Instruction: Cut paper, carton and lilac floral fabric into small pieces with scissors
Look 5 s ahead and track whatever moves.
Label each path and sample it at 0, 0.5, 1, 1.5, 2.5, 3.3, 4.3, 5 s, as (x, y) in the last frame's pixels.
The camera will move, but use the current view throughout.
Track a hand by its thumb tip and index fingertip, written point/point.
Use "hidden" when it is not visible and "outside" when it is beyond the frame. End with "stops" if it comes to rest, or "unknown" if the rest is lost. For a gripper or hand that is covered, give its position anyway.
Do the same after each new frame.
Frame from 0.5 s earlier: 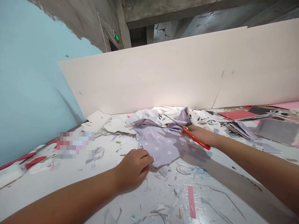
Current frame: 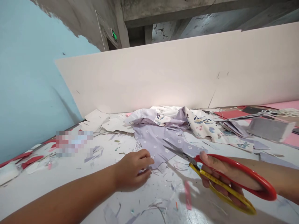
red and yellow handled scissors: (206, 168) (206, 190) (191, 180) (184, 177) (183, 180) (183, 173) (176, 169) (172, 164)
left hand: (148, 170)/(154, 166) (148, 164)/(151, 167) (148, 165)/(153, 164) (147, 165)/(152, 164) (148, 166)/(150, 166) (154, 171)/(155, 171) (153, 174)/(154, 173) (152, 174)/(155, 171)
right hand: (199, 154)/(207, 186) (200, 168)/outside (178, 152)/(194, 208) (173, 153)/(188, 208) (173, 163)/(183, 200) (177, 150)/(181, 195) (169, 152)/(173, 185) (163, 142)/(167, 179)

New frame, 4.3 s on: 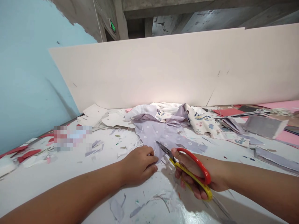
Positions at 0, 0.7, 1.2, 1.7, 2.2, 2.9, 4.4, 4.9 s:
red and yellow handled scissors: (180, 162) (176, 158) (176, 159) (176, 158) (174, 156) (173, 157) (173, 154) (171, 155)
right hand: (172, 146)/(176, 176) (167, 136)/(170, 172) (167, 141)/(170, 169) (167, 142)/(170, 169) (167, 134)/(166, 171) (166, 142)/(166, 165) (162, 135)/(164, 165) (160, 139)/(164, 165)

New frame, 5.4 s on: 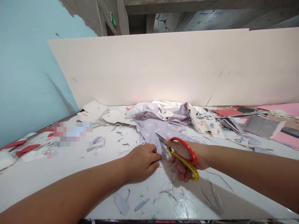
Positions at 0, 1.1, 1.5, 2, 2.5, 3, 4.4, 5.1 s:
red and yellow handled scissors: (175, 152) (200, 158) (209, 148) (181, 128) (204, 158) (197, 156) (179, 151) (182, 152)
left hand: (158, 163)/(160, 162) (157, 160)/(161, 162) (152, 139)/(153, 143) (146, 124)/(146, 125) (154, 149)/(159, 149) (154, 153)/(159, 155) (154, 156)/(159, 159) (154, 157)/(159, 159)
right hand: (166, 139)/(168, 160) (186, 138)/(201, 173) (199, 131)/(207, 161) (170, 132)/(179, 139) (203, 139)/(201, 176) (194, 137)/(192, 172) (175, 135)/(180, 158) (175, 139)/(182, 162)

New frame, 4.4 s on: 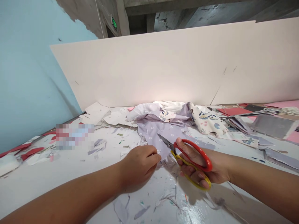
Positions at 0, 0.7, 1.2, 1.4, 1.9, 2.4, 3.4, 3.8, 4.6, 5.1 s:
red and yellow handled scissors: (181, 155) (184, 156) (183, 154) (181, 153) (176, 152) (178, 151) (182, 135) (180, 133) (174, 129) (175, 127)
left hand: (154, 160)/(159, 163) (155, 161)/(160, 163) (155, 161)/(160, 164) (155, 162)/(159, 164) (155, 162)/(159, 165) (155, 162)/(159, 165) (152, 164)/(152, 168) (152, 163)/(152, 167) (152, 162)/(152, 165) (154, 161)/(157, 160)
right hand: (176, 137)/(182, 162) (177, 142)/(184, 166) (179, 134)/(177, 163) (177, 134)/(174, 163) (172, 133)/(172, 161) (172, 134)/(175, 164) (180, 142)/(186, 140) unknown

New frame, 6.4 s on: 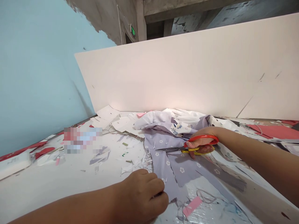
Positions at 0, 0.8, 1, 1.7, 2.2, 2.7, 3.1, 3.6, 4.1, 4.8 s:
red and yellow handled scissors: (189, 147) (188, 146) (188, 147) (188, 148) (185, 147) (181, 146) (178, 146) (176, 147) (174, 147) (169, 146)
large lilac floral fabric: (174, 150) (173, 147) (173, 147) (173, 148) (172, 148) (171, 148) (170, 149) (170, 150) (169, 150) (187, 142)
right hand: (185, 144)/(197, 161) (186, 150)/(197, 157) (188, 153)/(198, 155) (186, 156)/(198, 156) (178, 151)/(195, 156) (174, 149)/(190, 156) (173, 150)/(187, 157) (175, 153)/(187, 155) (173, 154)/(184, 155) (166, 153)/(181, 154)

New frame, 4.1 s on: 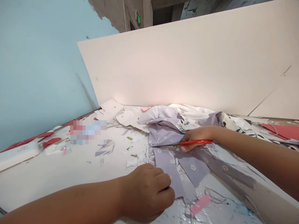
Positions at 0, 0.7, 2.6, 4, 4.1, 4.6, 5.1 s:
red and yellow handled scissors: (183, 144) (178, 143) (244, 189) (276, 222) stops
large lilac floral fabric: (181, 147) (205, 141) stops
small lilac floral fabric piece: hidden (168, 168) (180, 146) (193, 161) (190, 164) (190, 165) (185, 161)
left hand: (166, 198)/(167, 197) (166, 198)/(167, 196) (168, 124)/(165, 128) (183, 154)/(181, 149) (181, 152)/(178, 147) (190, 155)/(184, 150) (184, 153)/(177, 149)
right hand: (182, 151)/(193, 153) (174, 150)/(190, 151) (248, 194)/(247, 190) (205, 162)/(195, 151) (203, 160)/(193, 150) (206, 164)/(195, 160) (192, 157)/(191, 153)

